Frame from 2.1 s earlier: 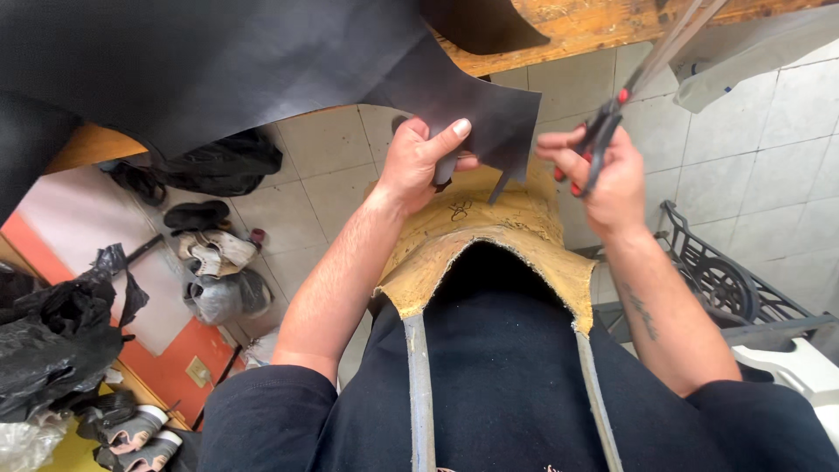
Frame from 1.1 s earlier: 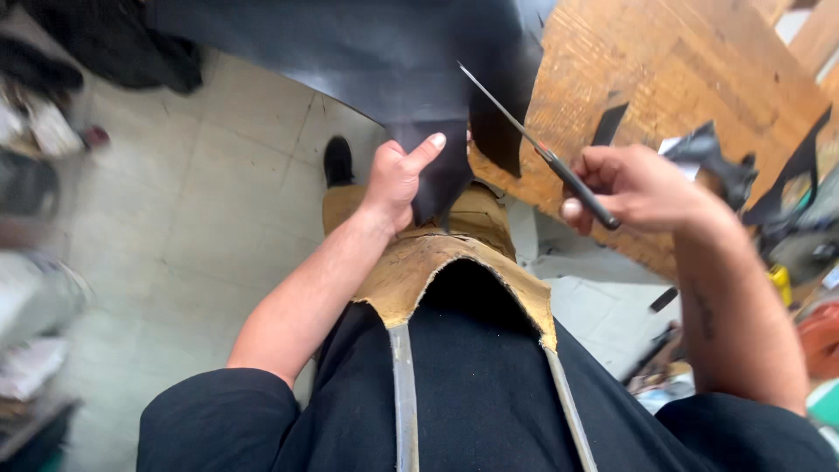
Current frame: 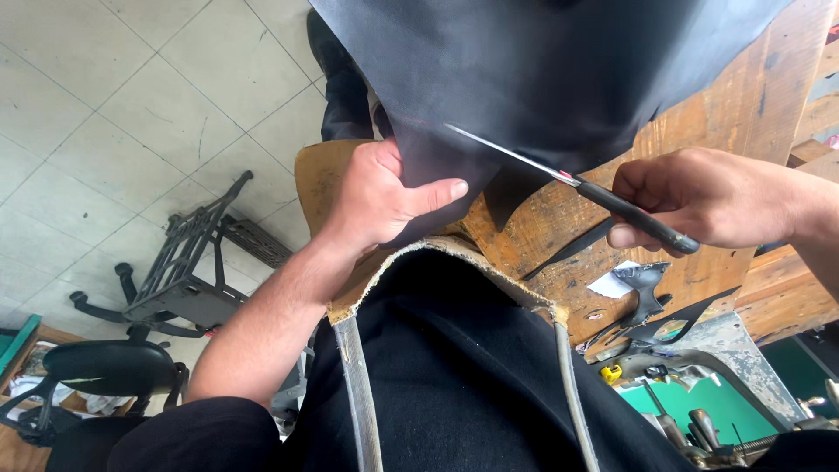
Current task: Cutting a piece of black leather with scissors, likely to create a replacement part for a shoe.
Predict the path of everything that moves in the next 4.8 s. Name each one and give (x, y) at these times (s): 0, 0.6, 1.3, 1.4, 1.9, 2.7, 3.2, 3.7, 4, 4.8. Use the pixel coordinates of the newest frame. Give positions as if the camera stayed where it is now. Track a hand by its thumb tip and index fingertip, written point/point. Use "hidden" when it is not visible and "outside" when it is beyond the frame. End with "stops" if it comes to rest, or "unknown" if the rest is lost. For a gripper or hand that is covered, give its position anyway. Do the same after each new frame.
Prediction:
large black leather sheet: (537, 66) (522, 55) (515, 48) (514, 47) (514, 45) (510, 46) (506, 46) (496, 47) (493, 44) (491, 43)
left hand: (464, 190)/(456, 158) (460, 188)/(456, 167) (459, 188)/(457, 171) (459, 189)/(458, 170) (460, 186)/(456, 174) (463, 184)/(461, 167) (461, 187)/(459, 172) (458, 189)/(460, 171) (458, 191)/(445, 190) (458, 192)/(461, 170)
right hand: (609, 244)/(641, 239) (610, 240)/(629, 226) (620, 237)/(643, 227) (619, 237)/(643, 228) (621, 239)/(642, 231) (612, 238)/(625, 234) (612, 240)/(626, 236) (603, 235)/(620, 228) stops

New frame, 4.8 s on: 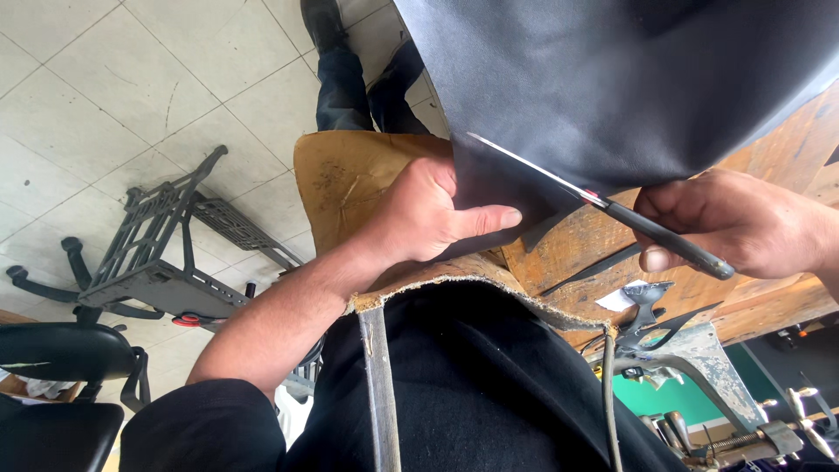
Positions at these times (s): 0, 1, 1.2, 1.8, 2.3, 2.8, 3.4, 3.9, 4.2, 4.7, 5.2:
black-handled scissors: (602, 202) (600, 192) (599, 190) (592, 187) (578, 178) (562, 180) (553, 181) (781, 179) (678, 210) (718, 411) (631, 366)
large black leather sheet: (610, 79) (594, 66) (592, 65) (582, 62) (566, 61) (566, 55) outside stops
small irregular black leather piece: hidden hidden hidden hidden hidden hidden (511, 209) (524, 240) (518, 205) (561, 372) (696, 387)
left hand: (513, 218)/(515, 194) (517, 220)/(507, 205) (520, 219)/(491, 217) (517, 220)/(495, 212) (514, 221)/(480, 215) (519, 221)/(462, 215) (511, 229)/(500, 219) (498, 244)/(372, 304) (485, 138)/(517, 197) (541, 377)/(587, 305) (610, 360)/(609, 336)
right hand: (644, 264)/(655, 260) (647, 253)/(650, 248) (648, 251)/(636, 234) (640, 248)/(625, 228) (629, 237)/(643, 224) (609, 235)/(621, 223) (599, 243)/(626, 229) (660, 323)/(675, 225) (541, 274)/(589, 232) (604, 393)/(639, 379) (766, 436)/(762, 443)

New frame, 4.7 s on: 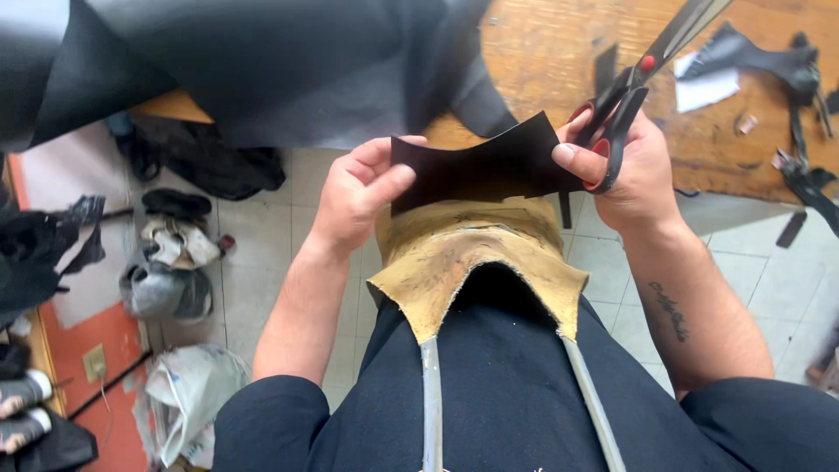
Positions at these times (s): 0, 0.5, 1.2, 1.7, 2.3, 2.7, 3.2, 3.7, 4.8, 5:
black-handled scissors: (640, 73) (631, 119) (623, 162) (597, 196) (581, 239) (565, 279) (567, 268) (570, 255) (569, 240) (568, 242)
small irregular black leather piece: (475, 168) (654, 76) (564, 100) (557, 110) (551, 113) (544, 135) (541, 143) (541, 147) stops
left hand: (412, 172)/(414, 138) (578, 136)/(577, 127) (520, 155)/(520, 163) (513, 160)/(511, 167) (526, 169)/(520, 180) (543, 176)/(540, 180) (550, 180)/(549, 184) (558, 179)/(554, 188) (558, 188)/(554, 194) (558, 188)/(554, 194)
right hand: (555, 152)/(581, 123) (764, 21)/(792, 23) (613, 206)/(615, 192) (581, 235)/(584, 232) (566, 268)/(570, 266) (554, 311)/(558, 310) (567, 297)/(569, 300) (577, 285)/(578, 289) (569, 269)/(569, 268) (568, 272)/(566, 270)

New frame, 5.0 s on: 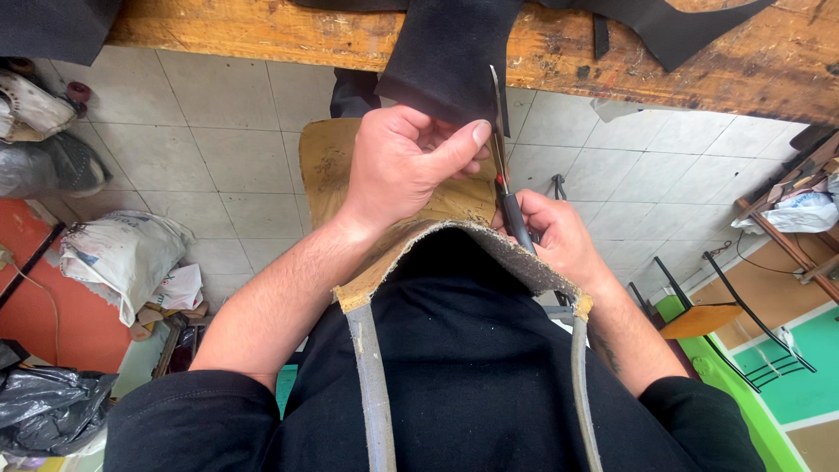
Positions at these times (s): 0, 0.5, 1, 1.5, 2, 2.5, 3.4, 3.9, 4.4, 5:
left hand: (483, 132)/(477, 137) (482, 133)/(475, 140) (483, 133)/(475, 138) (484, 134)/(475, 142) (485, 134)/(477, 143) (486, 132)/(476, 140) (483, 135)/(477, 138) (469, 123)/(466, 125) stops

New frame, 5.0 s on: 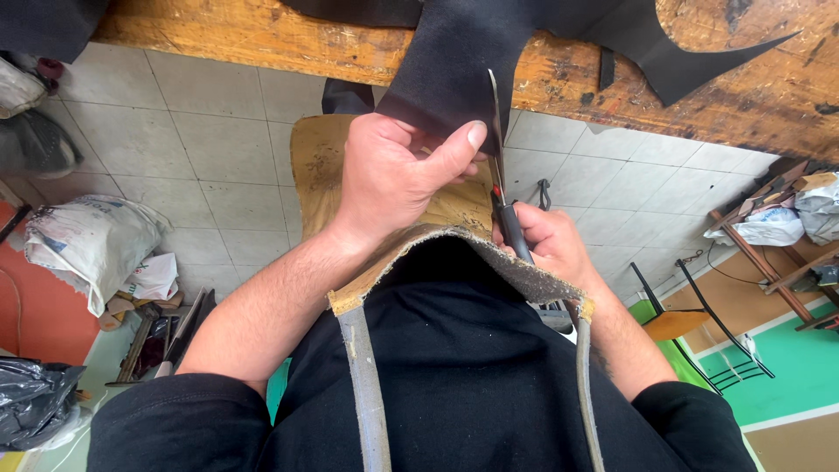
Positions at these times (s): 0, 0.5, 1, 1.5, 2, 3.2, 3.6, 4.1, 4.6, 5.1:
small irregular black leather piece: (472, 46) (471, 41) (475, 32) (472, 36) (472, 31) (479, 20) (490, 22) (485, 27) (486, 25) (491, 18)
left hand: (473, 136)/(469, 142) (477, 139)/(472, 142) (476, 137)/(470, 144) (475, 137)/(471, 142) (477, 137)/(472, 144) (480, 141)/(475, 146) (455, 114)/(448, 110) (456, 119)/(446, 112) (458, 121)/(450, 116) (461, 123)/(452, 118)

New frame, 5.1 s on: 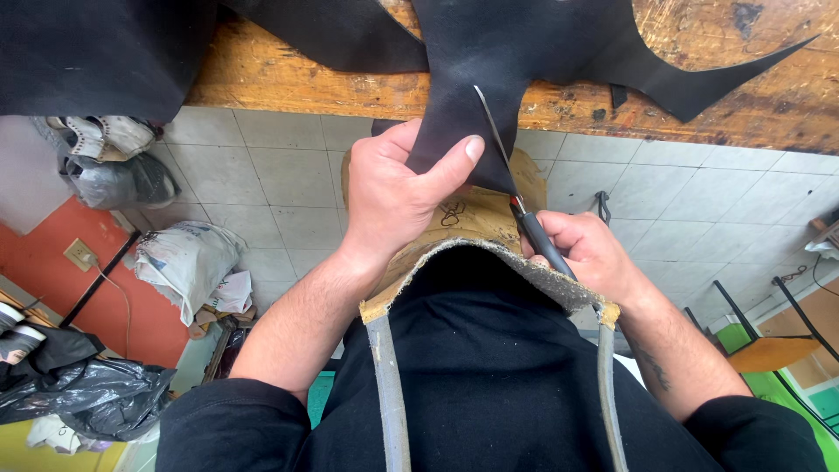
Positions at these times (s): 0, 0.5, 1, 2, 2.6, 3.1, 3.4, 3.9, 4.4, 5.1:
left hand: (471, 150)/(464, 145) (471, 152)/(464, 146) (471, 154)/(462, 144) (469, 153)/(461, 143) (462, 131)/(460, 135) (464, 130)/(460, 136) (462, 131)/(460, 137) (465, 132)/(461, 136) stops

